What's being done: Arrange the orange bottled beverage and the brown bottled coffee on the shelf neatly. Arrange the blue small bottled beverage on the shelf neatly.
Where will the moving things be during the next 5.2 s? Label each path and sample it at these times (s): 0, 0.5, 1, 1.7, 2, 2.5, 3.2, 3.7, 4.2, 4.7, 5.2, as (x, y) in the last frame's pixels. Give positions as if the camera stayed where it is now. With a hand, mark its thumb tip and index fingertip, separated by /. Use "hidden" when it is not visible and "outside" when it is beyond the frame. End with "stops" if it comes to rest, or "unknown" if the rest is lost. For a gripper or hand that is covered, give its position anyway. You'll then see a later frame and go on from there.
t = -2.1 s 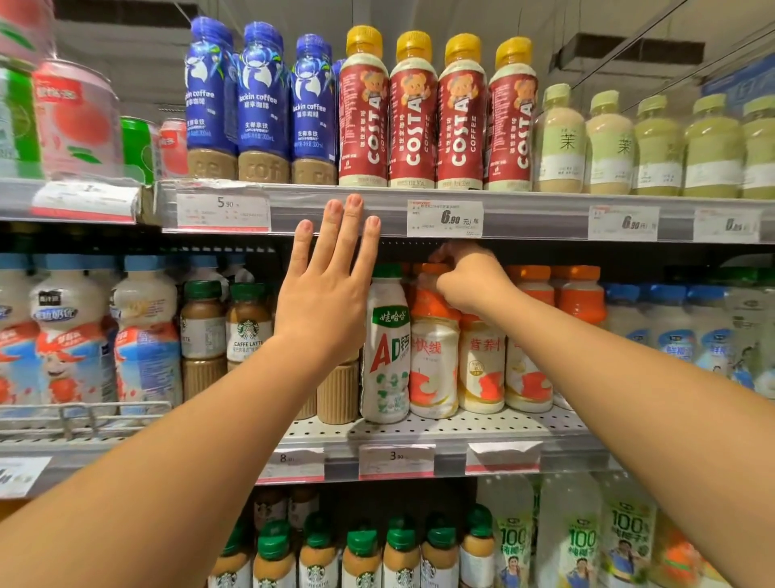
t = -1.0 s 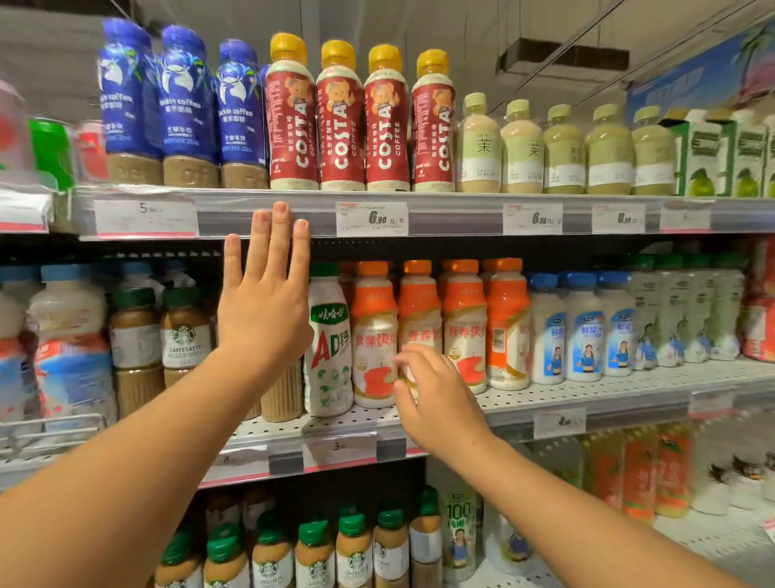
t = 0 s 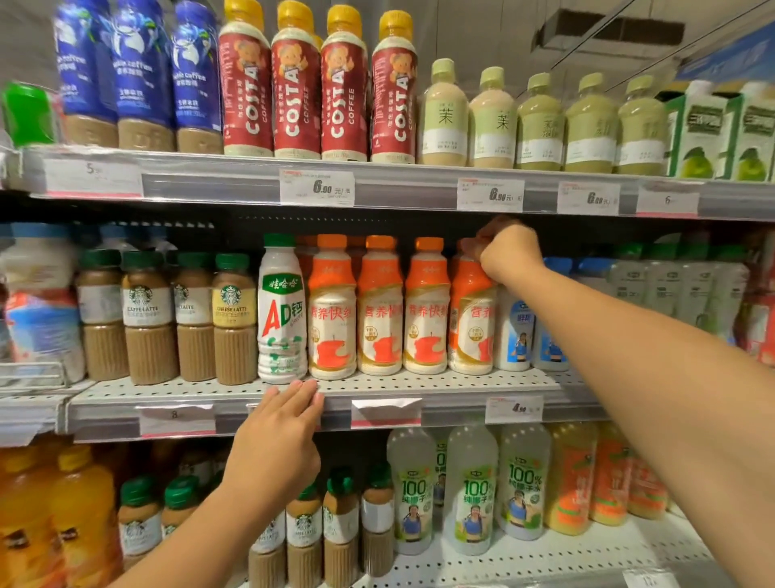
left hand: (290, 467)/(309, 409) (306, 459)/(317, 385) outside/(279, 508) (171, 569)/(181, 489) outside outside outside outside outside outside outside
right hand: (461, 239)/(478, 234) (387, 390)/(392, 355) (379, 419)/(388, 378) (380, 435)/(389, 380) outside outside outside outside outside outside outside

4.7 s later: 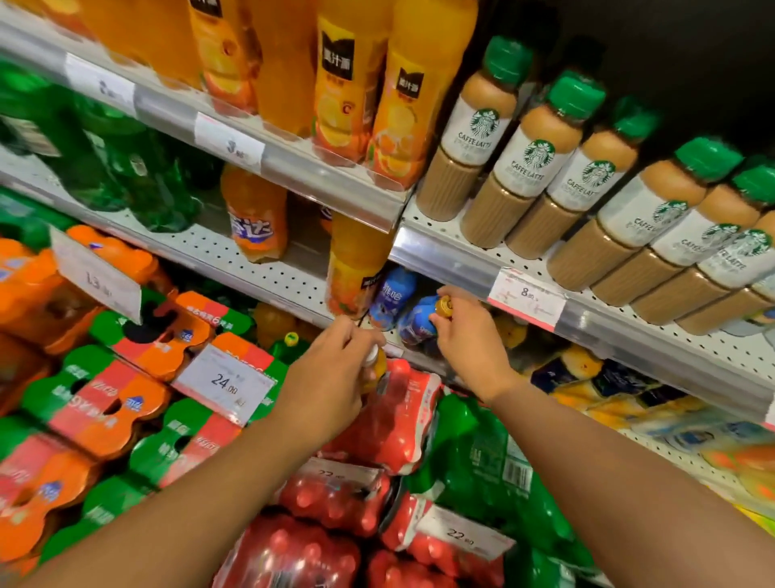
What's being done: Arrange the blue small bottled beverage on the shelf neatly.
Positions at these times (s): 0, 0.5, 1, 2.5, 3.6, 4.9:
small yellow bottle with dark label: (374, 367) (377, 353) (439, 356) (554, 368) (710, 425) hidden
left hand: (354, 379)/(378, 344) (356, 358)/(386, 324) (426, 356)/(447, 327) (469, 346)/(540, 300) (645, 282)/(653, 252) unknown
right hand: (435, 315)/(437, 293) (431, 293)/(439, 308) (432, 377)/(437, 328) (548, 358)/(558, 367) outside unknown

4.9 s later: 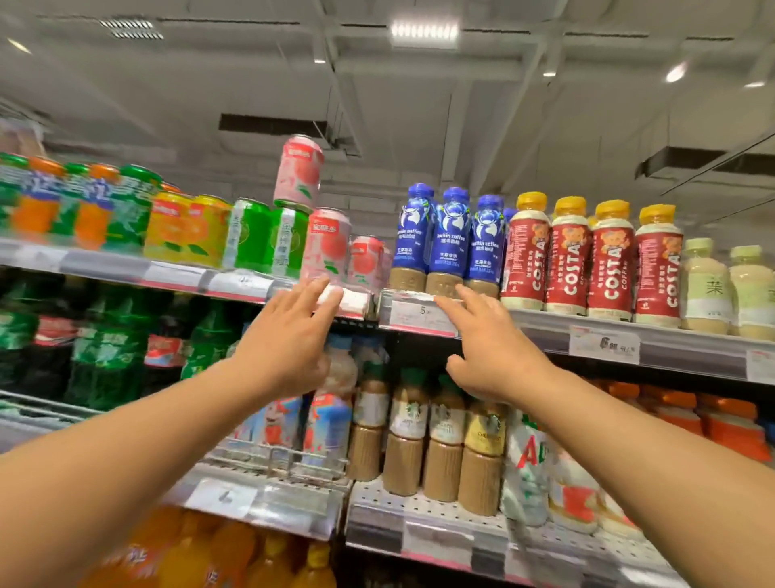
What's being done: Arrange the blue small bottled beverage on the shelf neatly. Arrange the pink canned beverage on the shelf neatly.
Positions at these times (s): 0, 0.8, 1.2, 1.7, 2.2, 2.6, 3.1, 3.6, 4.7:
pink peach drink can: (298, 173) (298, 173) (298, 173) (298, 173) (298, 173) (298, 173) (297, 171) (298, 153) (365, 235)
left hand: (321, 353)/(334, 287) (298, 353)/(319, 283) (297, 351)/(319, 283) (250, 329)/(272, 269) (210, 317)/(223, 298) (257, 293)/(242, 290) (245, 285)/(263, 282) (251, 288)/(268, 281) (252, 286)/(264, 284)
right hand: (450, 354)/(437, 292) (431, 366)/(432, 300) (421, 378)/(432, 302) (305, 339)/(316, 277) (305, 329)/(314, 290) (315, 199)/(316, 201) (264, 164)/(328, 139) (271, 150)/(310, 118) (334, 233)/(375, 199)

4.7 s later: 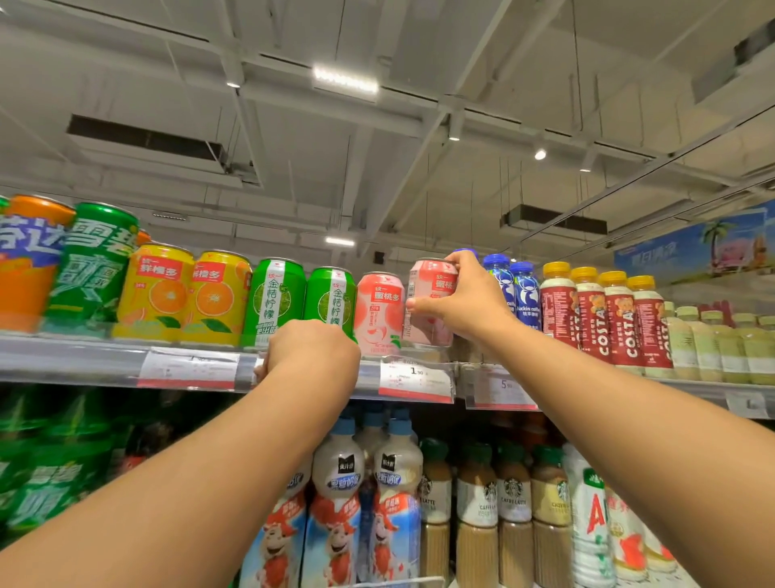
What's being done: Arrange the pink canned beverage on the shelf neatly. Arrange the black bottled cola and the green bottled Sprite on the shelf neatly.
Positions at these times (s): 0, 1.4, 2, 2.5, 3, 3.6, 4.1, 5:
cola bottle with yellow cap: (149, 481) (149, 481) (149, 481) (149, 481) (149, 481) (149, 481) (149, 481) (160, 499)
left hand: (313, 373)/(319, 367) (312, 384)/(294, 354) (49, 452)/(146, 350) outside outside outside outside outside
right hand: (403, 302)/(440, 265) (359, 384)/(359, 333) (347, 438)/(344, 361) outside/(213, 520) outside/(177, 576) outside/(181, 575) outside/(165, 526) (159, 408)/(180, 425)

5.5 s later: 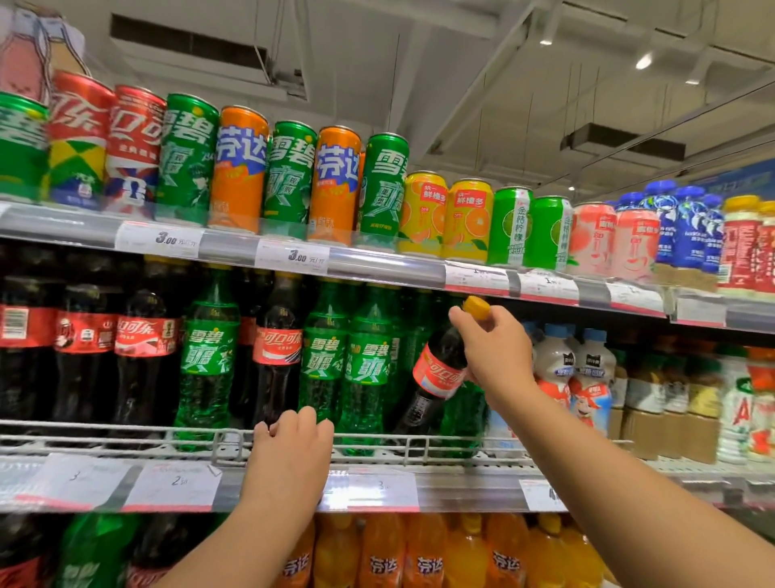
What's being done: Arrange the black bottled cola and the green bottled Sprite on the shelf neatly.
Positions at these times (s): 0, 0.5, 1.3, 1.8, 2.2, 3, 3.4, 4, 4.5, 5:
cola bottle with yellow cap: (437, 373) (452, 397) (280, 512) (213, 493) (174, 482) (151, 493) (138, 507) (264, 526) (293, 492) (298, 493)
green Sprite bottle: (208, 354) (208, 354) (208, 354) (208, 354) (203, 349) (210, 353) (178, 363) (436, 361) (433, 365) (395, 376)
left hand: (304, 462)/(315, 438) (306, 473)/(313, 424) (310, 564)/(309, 489) unknown
right hand: (454, 308)/(465, 328) (466, 345)/(479, 352) (248, 399)/(286, 422) (202, 330)/(224, 315) (183, 282)/(225, 302) (225, 306)/(269, 285) (233, 311)/(242, 313) (490, 293)/(493, 301) (461, 306)/(470, 310) (405, 311)/(427, 328)

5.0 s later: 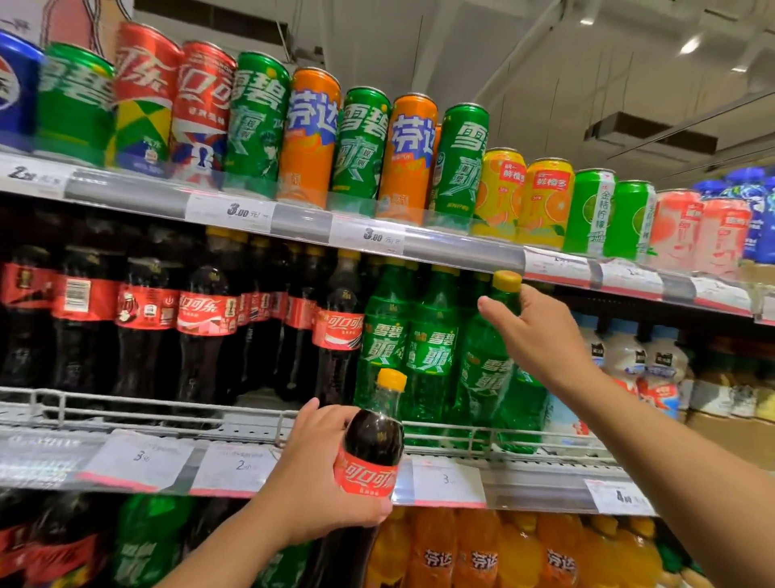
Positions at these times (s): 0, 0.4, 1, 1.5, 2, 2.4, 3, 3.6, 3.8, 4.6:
cola bottle with yellow cap: (362, 483) (363, 484) (364, 485) (359, 499) (362, 521) (330, 398) (266, 341) (276, 332) (277, 330) (265, 328)
green Sprite bottle: (487, 367) (487, 361) (476, 359) (423, 337) stops
left hand: (387, 505)/(373, 435) (386, 510)/(373, 418) (388, 507)/(376, 420) (389, 505)/(370, 415) (392, 536)/(380, 450) (193, 455)/(171, 366) (157, 427)/(169, 402) (168, 416)/(181, 401) (171, 416)/(185, 402) (147, 423)/(159, 446)
right hand: (481, 298)/(500, 317) (474, 290)/(509, 316) (469, 293)/(503, 298) (350, 430)/(362, 430) (346, 449)/(373, 451) (338, 331)/(359, 329) (262, 310)/(283, 290) (250, 274)/(293, 279) (246, 281)/(294, 275) (361, 435)/(370, 358)

